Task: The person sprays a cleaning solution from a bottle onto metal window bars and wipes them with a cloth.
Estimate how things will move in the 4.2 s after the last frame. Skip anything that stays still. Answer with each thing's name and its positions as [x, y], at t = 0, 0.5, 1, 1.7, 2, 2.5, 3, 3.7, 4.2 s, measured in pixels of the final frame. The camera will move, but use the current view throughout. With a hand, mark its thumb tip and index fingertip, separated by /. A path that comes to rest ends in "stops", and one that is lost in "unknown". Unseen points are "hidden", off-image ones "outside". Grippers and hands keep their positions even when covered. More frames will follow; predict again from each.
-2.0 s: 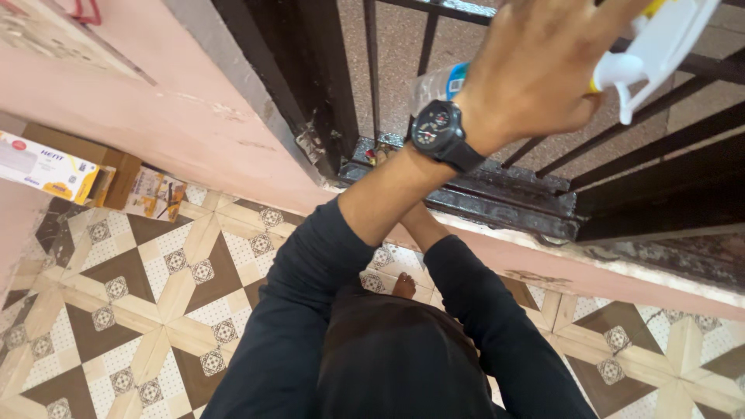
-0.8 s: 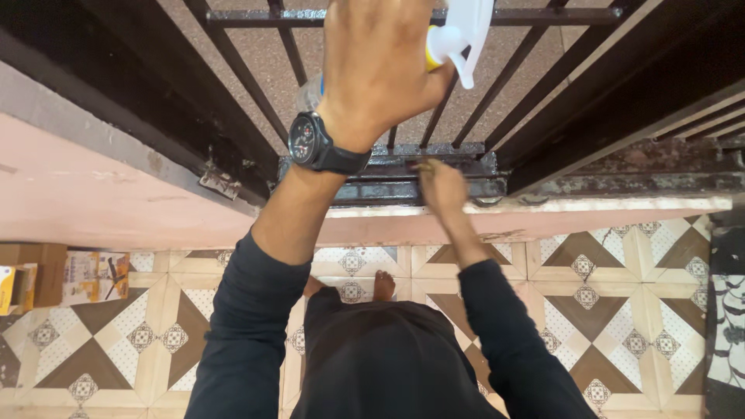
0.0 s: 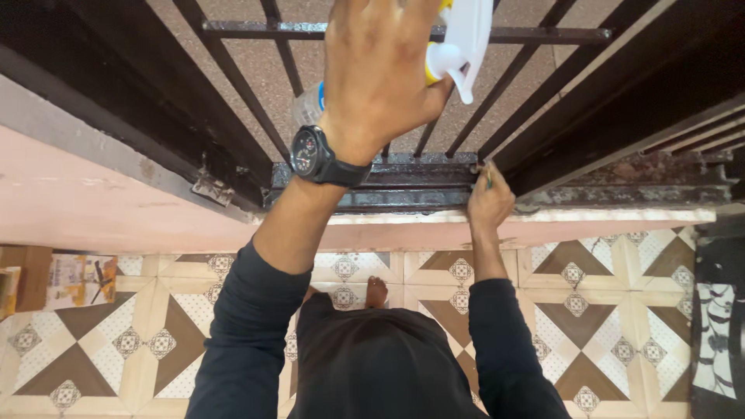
clear spray bottle with white and yellow trigger: [442, 59] [443, 55] [433, 49] [416, 56] [409, 56] [420, 58] [425, 54] [430, 60] [438, 53]
small multicolored cloth: [483, 172] [484, 170] [463, 169] [273, 175] [274, 176] hidden hidden [380, 170] [452, 166]
left hand: [446, 59]/outside [446, 58]/outside [443, 59]/[426, 13] [421, 57]/outside [415, 61]/outside [424, 62]/outside [423, 52]/outside [436, 61]/[418, 26] [429, 60]/[426, 28]
right hand: [485, 170]/[489, 161] [483, 173]/[486, 160] [456, 175]/[459, 164] [259, 200]/[252, 179] [263, 197]/[261, 174] [302, 196]/[312, 171] [290, 202]/[290, 177] [384, 176]/[385, 164] [438, 182]/[441, 169]

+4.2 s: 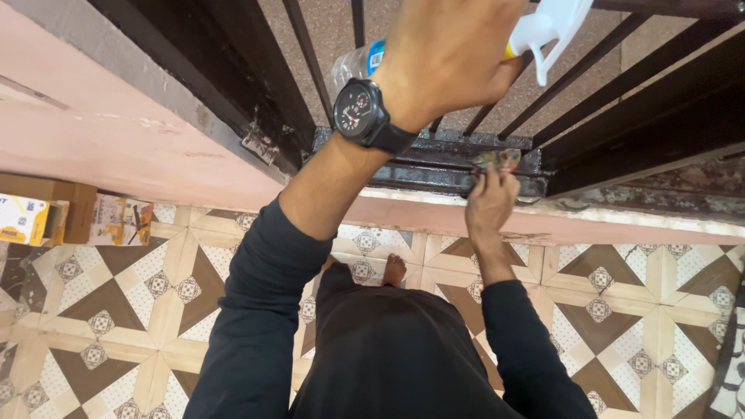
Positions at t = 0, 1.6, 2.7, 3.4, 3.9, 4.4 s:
small multicolored cloth: [497, 161] [496, 171] [322, 143] [412, 159] [454, 187] [493, 121]
left hand: [517, 39]/[522, 3] [511, 38]/[531, 3] [496, 31]/outside [516, 37]/[517, 7] [519, 40]/[498, 26] [519, 36]/[518, 9]
right hand: [479, 175]/[485, 162] [486, 181]/[494, 163] [306, 164]/[300, 157] [416, 183]/[417, 172] [440, 190]/[443, 189] [486, 144]/[496, 136]

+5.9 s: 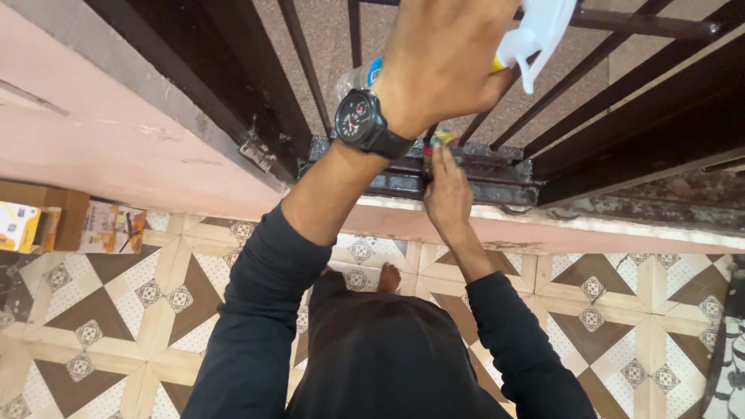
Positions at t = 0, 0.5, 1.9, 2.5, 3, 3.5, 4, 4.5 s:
small multicolored cloth: [442, 144] [447, 140] [418, 147] [427, 169] [438, 167] hidden hidden hidden
right hand: [439, 184]/[439, 143] [445, 185]/[448, 145] [411, 176]/[406, 138] [407, 183]/[399, 150] [419, 179]/[411, 147] [366, 160]/[370, 148] [354, 156]/[358, 138] [360, 154]/[362, 142]

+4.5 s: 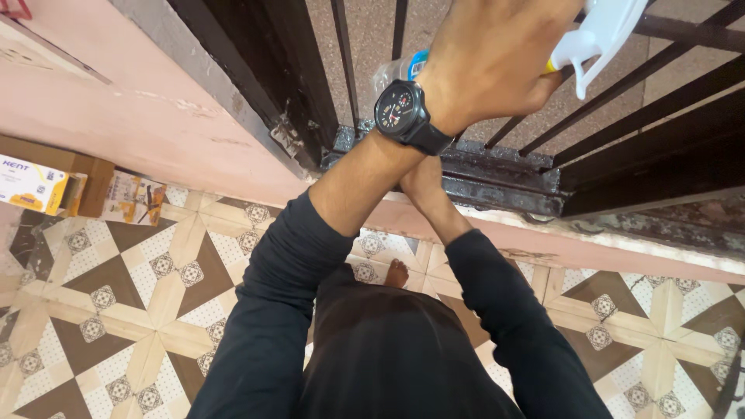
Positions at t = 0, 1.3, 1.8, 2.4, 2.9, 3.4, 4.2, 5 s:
small multicolored cloth: hidden [367, 132] [408, 142] [459, 155] [476, 129] [493, 160] [531, 168] [554, 147]
left hand: [573, 58]/[573, 14] [569, 41]/outside [577, 59]/[573, 25] [575, 59]/[581, 25] [575, 55]/[576, 23] [570, 58]/[570, 30] [573, 63]/[568, 28] unknown
right hand: [389, 150]/[392, 137] [361, 170]/[372, 143] [396, 167]/[398, 157] [453, 170]/[445, 142] [468, 163]/[471, 129] [486, 184]/[490, 151] [523, 183]/[527, 164] [560, 171]/[570, 149]

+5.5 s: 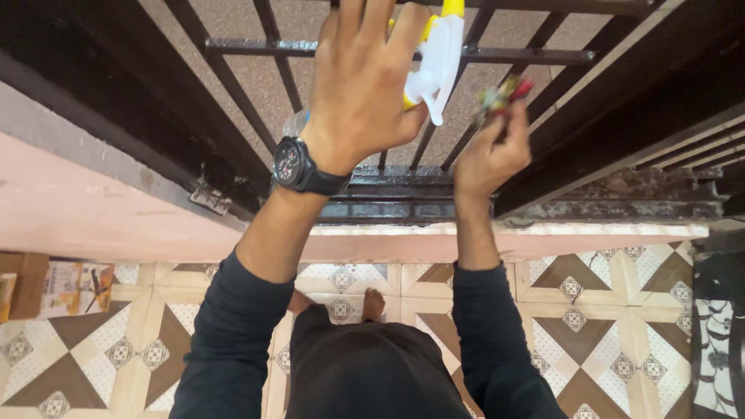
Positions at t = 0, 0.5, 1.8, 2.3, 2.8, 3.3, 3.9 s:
clear spray bottle with white and yellow trigger: [419, 86] [417, 88] [408, 219] [383, 170] [287, 159] [306, 138] [285, 110]
small multicolored cloth: [502, 99] [504, 91] [462, 142] [458, 143] [452, 147] [458, 136] [382, 100]
left hand: [420, 90]/[417, 14] [418, 90]/[412, 28] [424, 214]/[425, 207] [432, 159]/[412, 170] [311, 127]/[308, 136] [330, 128]/[306, 85] [303, 96]/[296, 47]
right hand: [501, 114]/[511, 93] [526, 84]/[511, 82] [468, 141]/[465, 124] [461, 143]/[462, 137] [459, 143]/[460, 135] [452, 154]/[459, 128] [375, 102]/[378, 90]

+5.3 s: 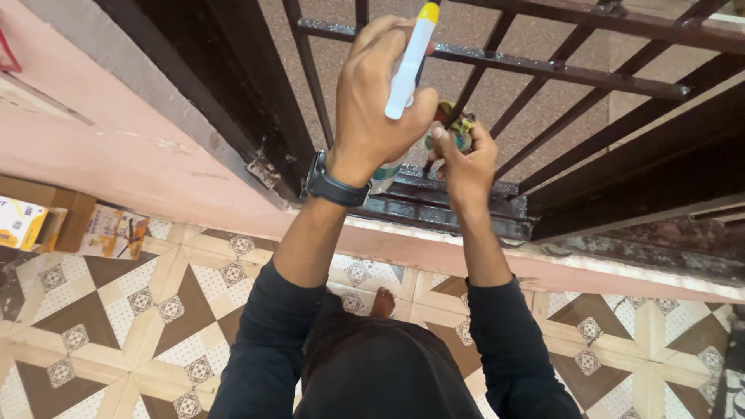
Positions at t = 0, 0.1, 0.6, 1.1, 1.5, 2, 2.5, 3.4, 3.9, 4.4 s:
clear spray bottle with white and yellow trigger: [402, 93] [404, 91] [411, 105] [414, 108] [415, 107] [412, 106] [415, 108] [412, 111] [406, 113] [434, 132]
small multicolored cloth: [454, 128] [468, 106] [464, 117] [474, 97] [468, 92] [461, 98] [472, 92] [454, 134] [526, 114] [528, 98]
left hand: [416, 87]/[422, 48] [415, 86]/[421, 47] [417, 88]/[412, 40] [421, 91]/[415, 46] [422, 88]/[416, 44] [415, 101]/[413, 47] [417, 98]/[414, 47] [414, 98]/[408, 48] [406, 99]/[406, 50] [433, 120]/[431, 74]
right hand: [439, 128]/[443, 120] [454, 116]/[461, 102] [443, 120]/[445, 105] [456, 97]/[460, 98] [454, 104]/[457, 99] [453, 110]/[455, 96] [457, 94]/[459, 100] [441, 139]/[445, 135] [508, 104]/[510, 101] [515, 104]/[513, 105]

